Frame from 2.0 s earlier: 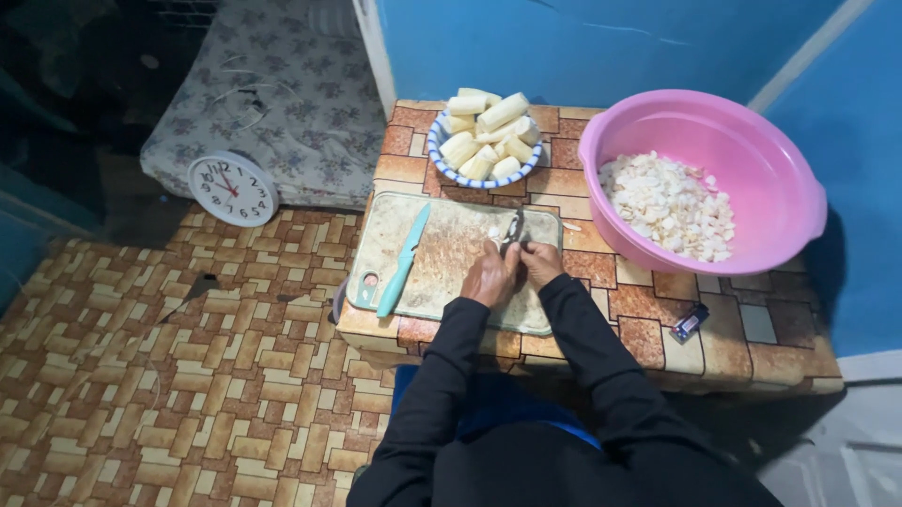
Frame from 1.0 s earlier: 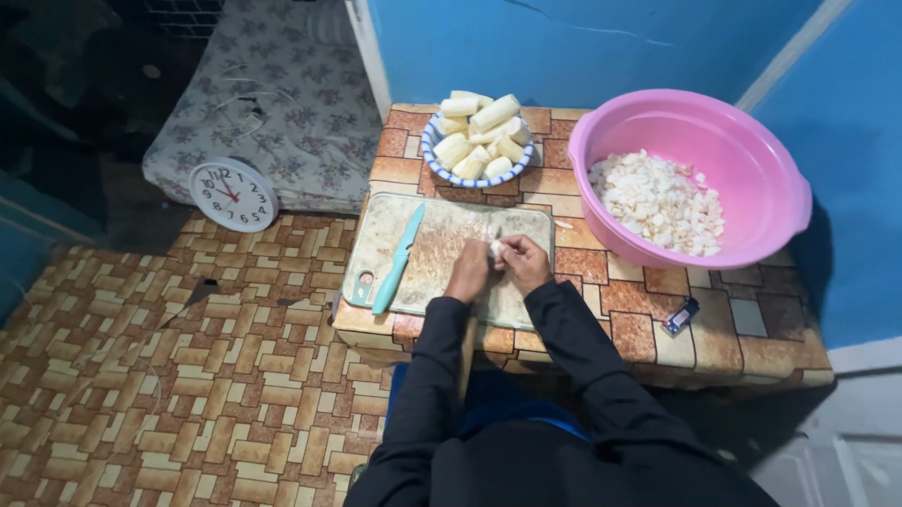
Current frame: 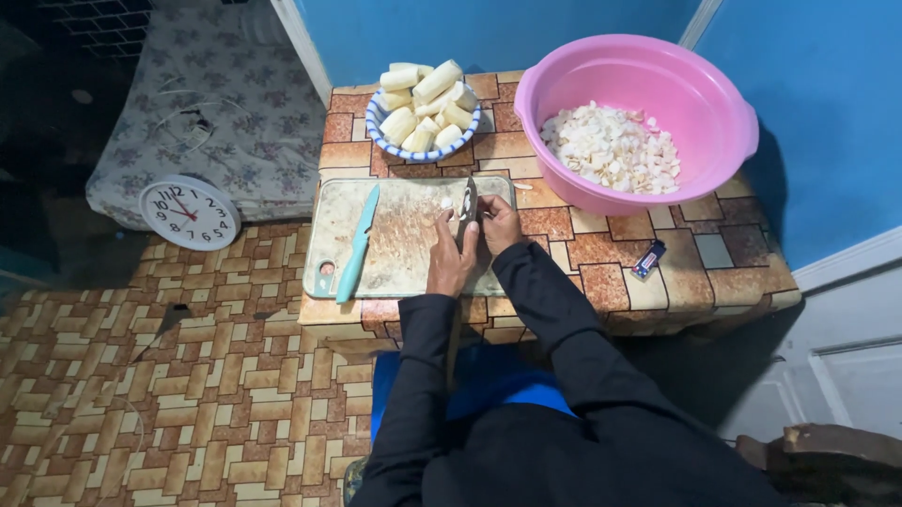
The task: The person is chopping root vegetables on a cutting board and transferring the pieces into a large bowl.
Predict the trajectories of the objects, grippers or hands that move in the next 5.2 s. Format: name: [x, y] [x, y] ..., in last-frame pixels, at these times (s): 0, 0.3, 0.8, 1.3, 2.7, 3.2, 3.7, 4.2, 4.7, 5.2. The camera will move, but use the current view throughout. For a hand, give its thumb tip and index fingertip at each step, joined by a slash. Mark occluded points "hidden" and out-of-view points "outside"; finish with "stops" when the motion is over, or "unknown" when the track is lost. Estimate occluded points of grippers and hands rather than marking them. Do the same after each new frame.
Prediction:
left hand: [475, 225]/[453, 211] [481, 226]/[459, 214] [473, 220]/[449, 209] [474, 213]/[452, 222] [475, 210]/[448, 210] [476, 204]/[458, 218] [458, 206]/[453, 213] [483, 214]/[458, 203] [466, 219]/[441, 213] [480, 232]/[457, 226]
right hand: [471, 208]/[472, 199] [466, 216]/[466, 201] [465, 218]/[464, 212] [466, 215]/[467, 216] [485, 205]/[482, 207] [487, 197]/[487, 204] [472, 206]/[475, 198] [475, 212]/[472, 199] [477, 203]/[480, 194] [481, 204]/[483, 196]

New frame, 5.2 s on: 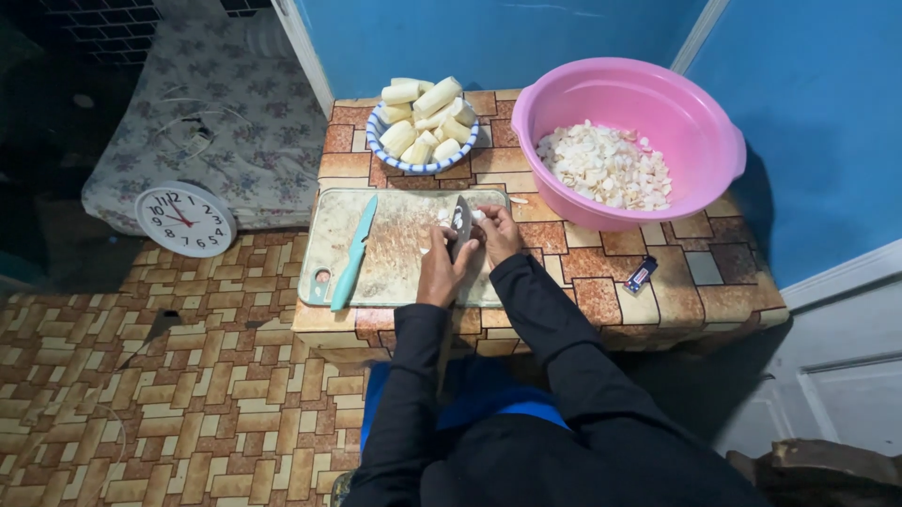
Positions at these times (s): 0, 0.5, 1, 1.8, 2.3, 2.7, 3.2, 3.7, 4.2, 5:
left hand: [476, 243]/[454, 237] [469, 233]/[450, 217] [458, 232]/[439, 206] [475, 234]/[449, 215] [474, 228]/[451, 216] [475, 223]/[454, 226] [466, 218]/[451, 230] [461, 216]/[449, 233] [464, 221]/[449, 222] [460, 220]/[447, 231]
right hand: [478, 216]/[480, 208] [477, 217]/[480, 209] [478, 218]/[479, 209] [473, 218]/[476, 212] [476, 226]/[474, 221] [473, 226]/[474, 226] [465, 227]/[470, 228] stops

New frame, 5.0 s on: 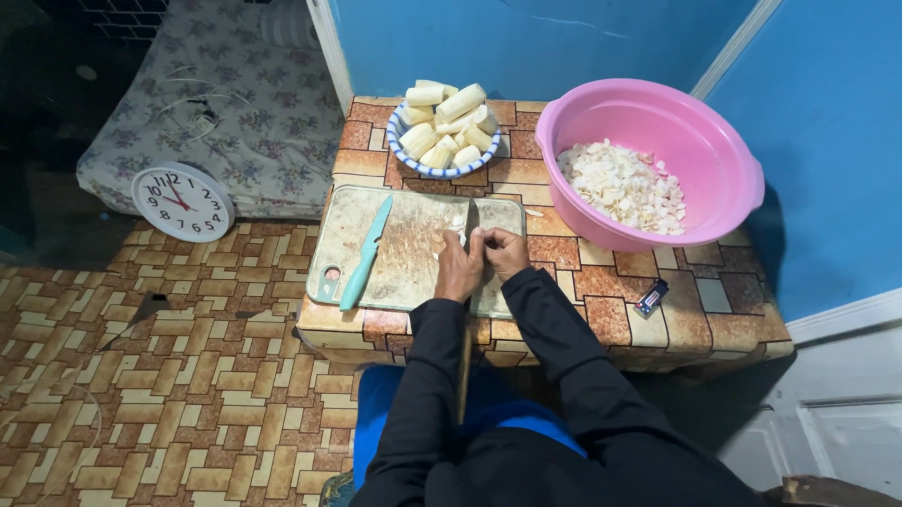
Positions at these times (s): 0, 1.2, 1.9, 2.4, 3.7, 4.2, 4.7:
right hand: [473, 239]/[478, 238] [477, 229]/[481, 224] [472, 231]/[476, 225] [482, 224]/[485, 226] [481, 225]/[487, 229] [479, 235]/[483, 232] [482, 219]/[483, 222]

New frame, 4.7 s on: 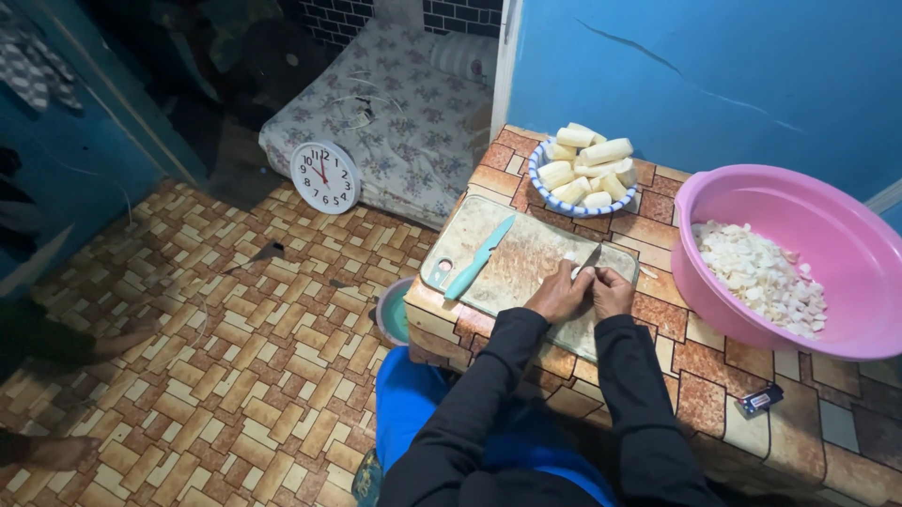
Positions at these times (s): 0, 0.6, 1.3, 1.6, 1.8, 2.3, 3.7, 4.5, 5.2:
right hand: [587, 267]/[587, 270] [584, 273]/[582, 280] [580, 286]/[582, 280] [583, 283]/[586, 277] [586, 277]/[588, 268] stops

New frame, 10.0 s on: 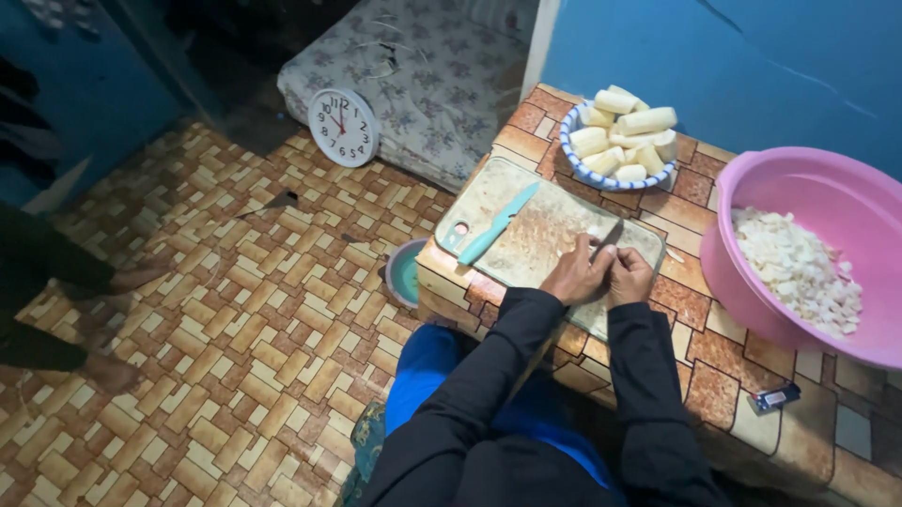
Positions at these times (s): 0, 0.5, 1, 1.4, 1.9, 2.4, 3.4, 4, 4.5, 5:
long knife with wooden handle: [609, 241] [612, 243] [613, 243] [611, 241] [607, 238] [612, 239] [608, 238] [597, 257] [598, 236] [593, 237]
small piece of peeled cassava: hidden hidden hidden hidden hidden hidden hidden [604, 262] [831, 248] hidden
left hand: [618, 249]/[598, 246] [618, 251]/[596, 246] [620, 253]/[599, 250] [620, 250]/[595, 253] [616, 242]/[590, 253] [618, 247]/[595, 254] [616, 244]/[591, 255] [590, 259]/[592, 253] [588, 244]/[584, 249] [584, 243]/[578, 246]
right hand: [610, 248]/[609, 254] [616, 247]/[615, 254] [619, 248]/[627, 253] [619, 245]/[629, 257] [612, 244]/[624, 257] [617, 244]/[630, 256] [610, 248]/[628, 256] [607, 265]/[619, 252] [823, 246]/[835, 239] [738, 294]/[750, 244]

